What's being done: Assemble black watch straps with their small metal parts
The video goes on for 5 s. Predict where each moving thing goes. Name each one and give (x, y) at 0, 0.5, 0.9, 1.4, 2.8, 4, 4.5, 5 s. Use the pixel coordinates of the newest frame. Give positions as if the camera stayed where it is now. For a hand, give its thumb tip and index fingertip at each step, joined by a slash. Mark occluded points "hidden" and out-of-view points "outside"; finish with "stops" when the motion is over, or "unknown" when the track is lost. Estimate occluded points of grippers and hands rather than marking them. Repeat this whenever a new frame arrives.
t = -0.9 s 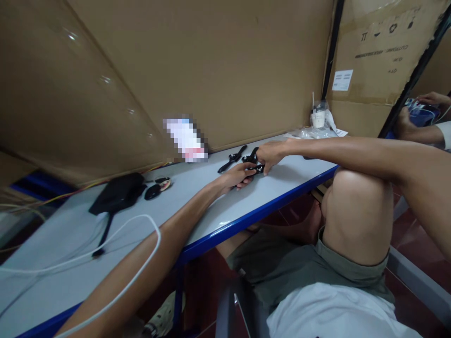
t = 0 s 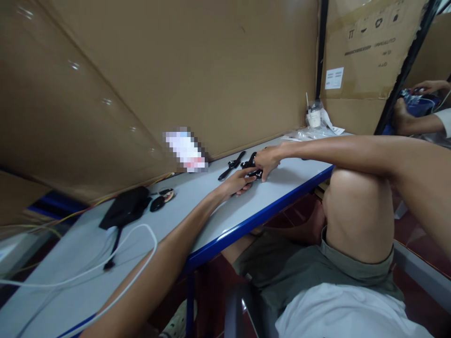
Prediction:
black watch strap: (256, 174) (259, 173) (256, 175) (256, 174) (254, 176) (249, 183) (266, 175) (266, 173)
left hand: (258, 178)/(259, 170) (258, 178)/(260, 172) (258, 178)/(259, 176) (257, 176)/(259, 175) (257, 176)/(258, 177) (262, 178)/(256, 178) (260, 180)/(260, 169) (249, 156)/(245, 152)

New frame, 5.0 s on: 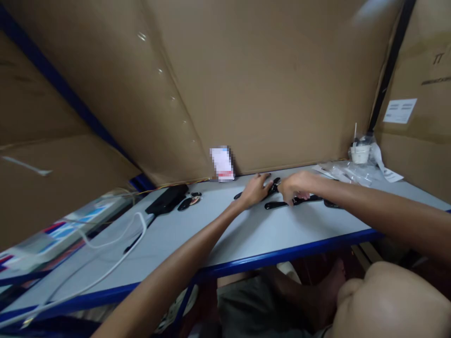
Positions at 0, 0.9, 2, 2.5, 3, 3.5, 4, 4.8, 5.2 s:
black watch strap: (285, 203) (267, 191) (283, 184) (288, 189) stops
left hand: (271, 182)/(270, 176) (253, 190)/(253, 186) (243, 193)/(241, 195) (253, 196)/(252, 194) (252, 190)/(253, 192) (253, 189)/(253, 192) (251, 191)/(251, 197) stops
right hand: (290, 208)/(292, 202) (272, 162)/(273, 158) (280, 198)/(283, 192) (259, 181)/(257, 193) (257, 189)/(259, 187) (258, 188)/(258, 186) (257, 191)/(257, 188) (263, 189)/(259, 186) (263, 188)/(261, 188)

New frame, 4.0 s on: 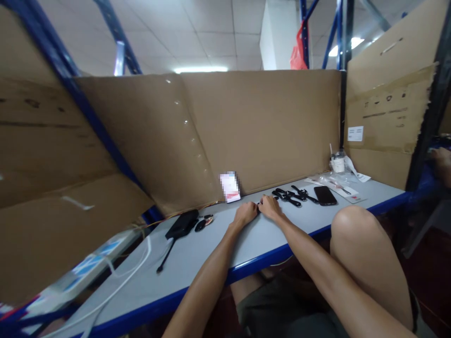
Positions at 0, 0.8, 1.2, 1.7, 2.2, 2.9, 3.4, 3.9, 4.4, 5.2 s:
right hand: (262, 205)/(261, 202) (267, 202)/(263, 200) (267, 201)/(264, 202) (265, 203)/(260, 205) (266, 202)/(259, 204) (270, 202)/(269, 199) (265, 202)/(266, 202) (267, 201)/(267, 197) (269, 202)/(267, 195) (263, 203)/(263, 202)

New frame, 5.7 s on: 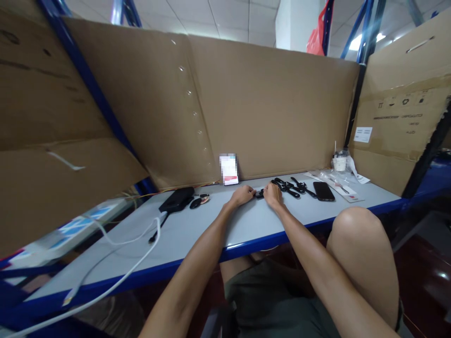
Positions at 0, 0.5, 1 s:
left hand: (255, 190)/(252, 199) (249, 186)/(248, 191) (245, 187)/(244, 193)

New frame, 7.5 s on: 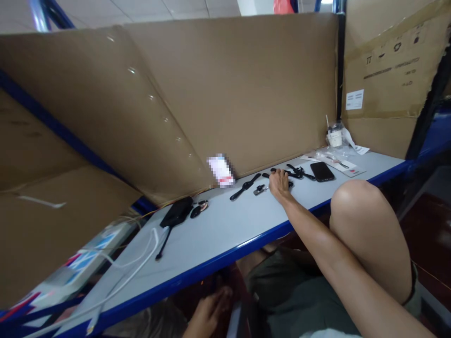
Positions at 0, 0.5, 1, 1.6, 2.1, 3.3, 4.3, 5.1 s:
black watch strap: (278, 179) (262, 179) (253, 188) (262, 190) hidden (255, 189) stops
left hand: (229, 296)/(230, 297) (245, 226)/(242, 242) (245, 191)/(250, 192) (261, 192)/(255, 195) (245, 184)/(246, 194) (251, 189)/(249, 195) stops
right hand: (275, 179)/(274, 176) (262, 179)/(259, 177) (258, 192)/(255, 187) (270, 172)/(268, 173) (265, 183)/(263, 183) (261, 188)/(258, 185) (263, 186)/(255, 188) (264, 184)/(257, 188)

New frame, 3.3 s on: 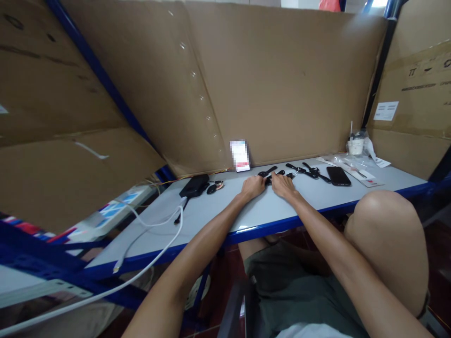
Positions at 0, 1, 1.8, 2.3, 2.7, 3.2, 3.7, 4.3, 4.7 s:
left hand: (265, 179)/(261, 185) (265, 178)/(261, 184) (265, 178)/(261, 184) (264, 178)/(261, 184) (264, 179)/(261, 185) (267, 178)/(262, 181) (260, 175)/(257, 182) (256, 176)/(254, 179) (266, 178)/(265, 181)
right hand: (275, 180)/(272, 177) (277, 178)/(269, 179) (279, 177)/(271, 179) (277, 178)/(269, 181) (275, 179)/(268, 180) (276, 178)/(270, 178) (277, 180)/(273, 184) (286, 172)/(282, 172) (298, 170)/(298, 170)

